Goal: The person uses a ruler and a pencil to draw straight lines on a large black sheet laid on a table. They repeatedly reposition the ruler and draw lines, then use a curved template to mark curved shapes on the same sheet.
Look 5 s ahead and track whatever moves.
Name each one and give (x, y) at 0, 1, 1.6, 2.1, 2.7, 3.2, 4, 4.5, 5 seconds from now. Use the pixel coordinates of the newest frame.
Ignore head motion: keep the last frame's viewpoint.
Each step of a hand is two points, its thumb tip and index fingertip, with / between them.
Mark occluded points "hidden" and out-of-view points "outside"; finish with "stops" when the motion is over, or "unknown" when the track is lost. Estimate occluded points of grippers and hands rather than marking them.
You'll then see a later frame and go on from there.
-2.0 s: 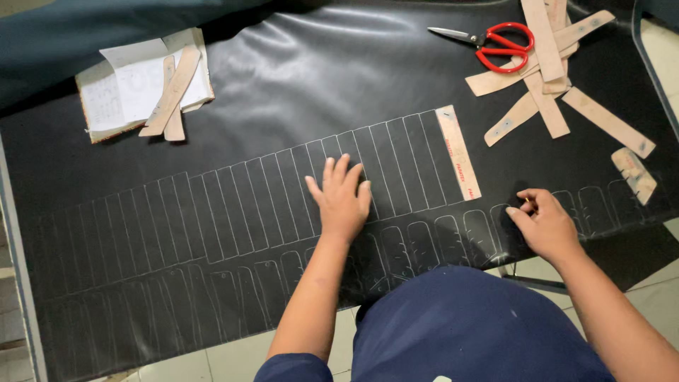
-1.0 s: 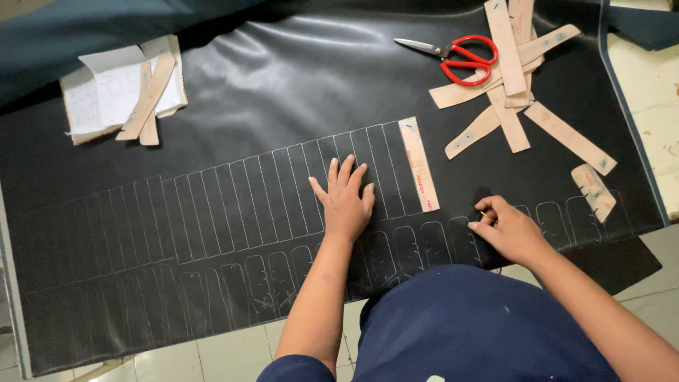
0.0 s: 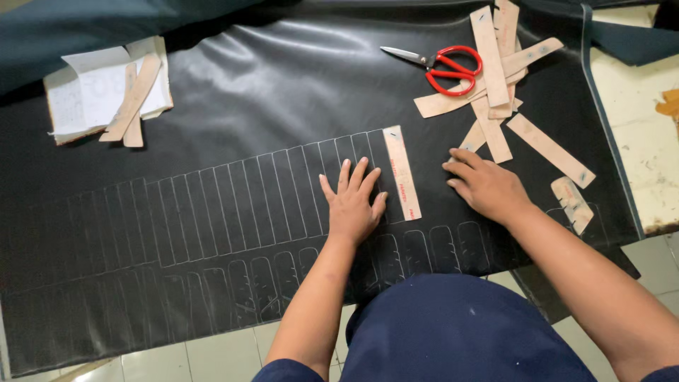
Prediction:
straight tan ruler strip with red print: (402, 173) (419, 169) stops
thin gold marking pencil: (454, 162) hidden hidden hidden (425, 132) (410, 123) (435, 184) (451, 220) (448, 213)
left hand: (385, 196)/(376, 169) (418, 201)/(412, 166) (417, 200)/(412, 165) (419, 206)/(413, 166) (419, 209)/(414, 169) (418, 209)/(419, 174) stops
right hand: (450, 185)/(446, 167) (437, 219)/(433, 186) (435, 218)/(432, 186) (436, 218)/(432, 187) (432, 120)/(427, 120) (410, 111)/(407, 112) (437, 185)/(436, 181) (449, 223)/(447, 219) (446, 213)/(446, 212)

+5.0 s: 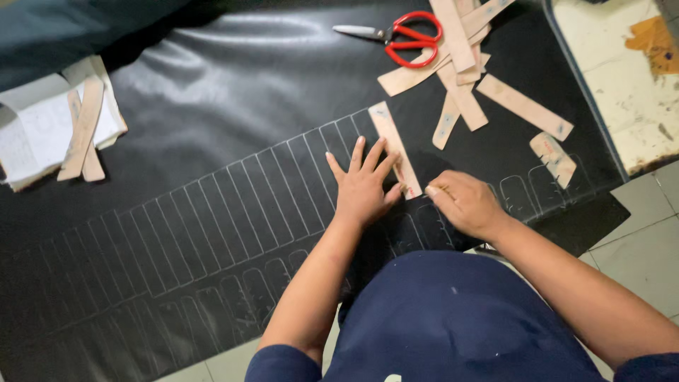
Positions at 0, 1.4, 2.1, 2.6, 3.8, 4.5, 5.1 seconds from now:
straight tan ruler strip with red print: (396, 151) (325, 167) stops
small notched curved template: (553, 159) (462, 160) (433, 170) stops
thin gold marking pencil: (433, 189) hidden (457, 177) (457, 176) (457, 178) (456, 179) (431, 173)
left hand: (402, 187)/(395, 154) (404, 193)/(403, 169) (424, 194)/(414, 162) (424, 193)/(414, 161) (426, 194)/(415, 162) (423, 194)/(418, 168) (446, 207)/(431, 182)
right hand: (431, 190)/(431, 188) (475, 170)/(466, 162) (448, 186)/(441, 165) (449, 186)/(440, 165) (450, 187)/(441, 165) (450, 188)/(441, 166) (431, 177)/(430, 173)

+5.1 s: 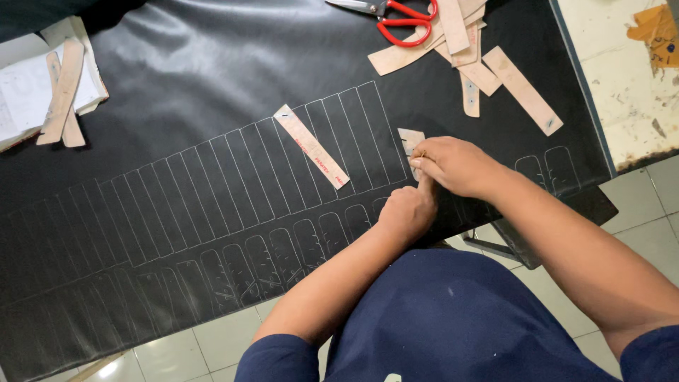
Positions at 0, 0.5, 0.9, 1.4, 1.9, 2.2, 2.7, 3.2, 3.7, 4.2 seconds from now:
thin gold marking pencil: (417, 157) (415, 156) (412, 150) (409, 135) (407, 125) (419, 125) (440, 166) (421, 182) (430, 149) (444, 143)
left hand: (432, 193)/(419, 167) (431, 194)/(419, 170) (432, 190)/(417, 161) (429, 191)/(425, 171) (425, 186)/(426, 167) (414, 179)/(421, 172) (408, 174)/(412, 171) stops
right hand: (416, 161)/(416, 158) (417, 162)/(416, 159) (416, 153)/(413, 149) (412, 139)/(410, 135) (403, 129)/(404, 125) (417, 129)/(417, 127) (443, 169)/(441, 163) (427, 189)/(425, 182) (435, 153)/(433, 148) (444, 141)/(438, 146)

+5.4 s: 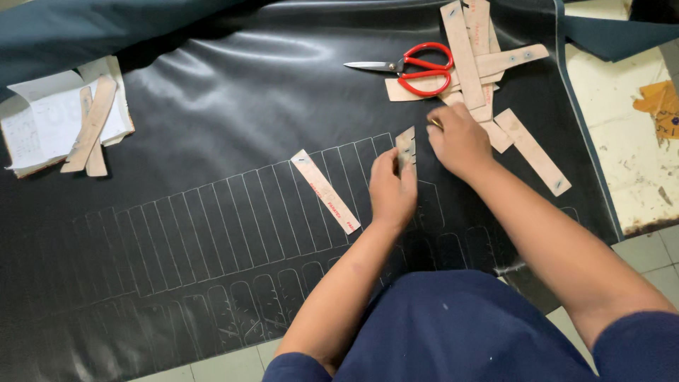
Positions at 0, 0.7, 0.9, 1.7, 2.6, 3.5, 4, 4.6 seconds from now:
small notched curved template: (406, 151) (415, 150) (415, 150) stops
thin gold marking pencil: (435, 123) (442, 160) (442, 160) stops
right hand: (423, 127)/(426, 113) (431, 173)/(426, 147) (430, 172)/(426, 148) (434, 172)/(428, 147) stops

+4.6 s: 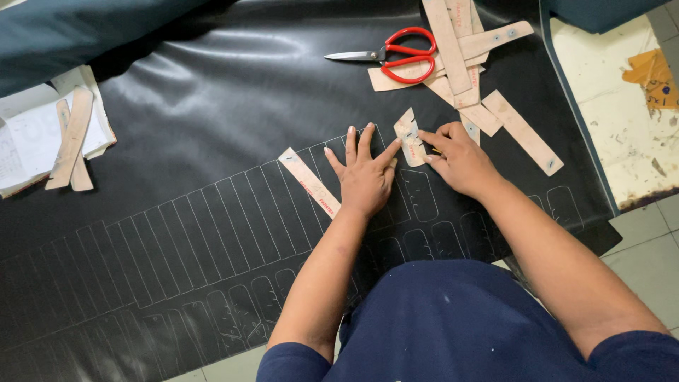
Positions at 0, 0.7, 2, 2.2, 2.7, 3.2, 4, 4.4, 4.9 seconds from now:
thin gold marking pencil: (437, 151) (434, 151) (434, 148) (434, 148) (435, 149) (435, 150) (435, 151) (424, 144) (409, 135)
right hand: (428, 161)/(420, 134) (427, 161)/(419, 135) (427, 159)/(419, 133) (427, 159)/(418, 133) (428, 160)/(419, 134) (428, 160)/(419, 134) (430, 161)/(419, 136) (427, 143)/(423, 130) (404, 146)/(408, 144)

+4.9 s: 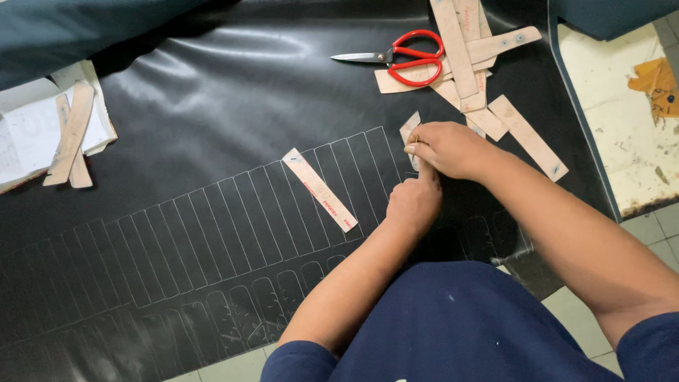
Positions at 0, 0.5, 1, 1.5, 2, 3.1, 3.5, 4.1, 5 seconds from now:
thin gold marking pencil: (415, 139) (405, 126) (424, 103) (425, 120) (432, 135) (437, 169) (423, 167) (431, 135) (467, 157)
left hand: (435, 178)/(417, 153) (430, 175)/(425, 155) (411, 170)/(423, 161) (408, 166)/(416, 160) (408, 165)/(415, 159) (394, 164)/(415, 160) (396, 160)/(413, 158) (397, 171)/(415, 160) (411, 172)/(421, 151)
right hand: (410, 149)/(413, 148) (404, 124)/(405, 122) (419, 105)/(420, 102) (424, 121)/(423, 118) (431, 137)/(430, 134) (436, 174)/(434, 168) (424, 170)/(420, 164) (430, 137)/(430, 133) (458, 146)/(449, 160)

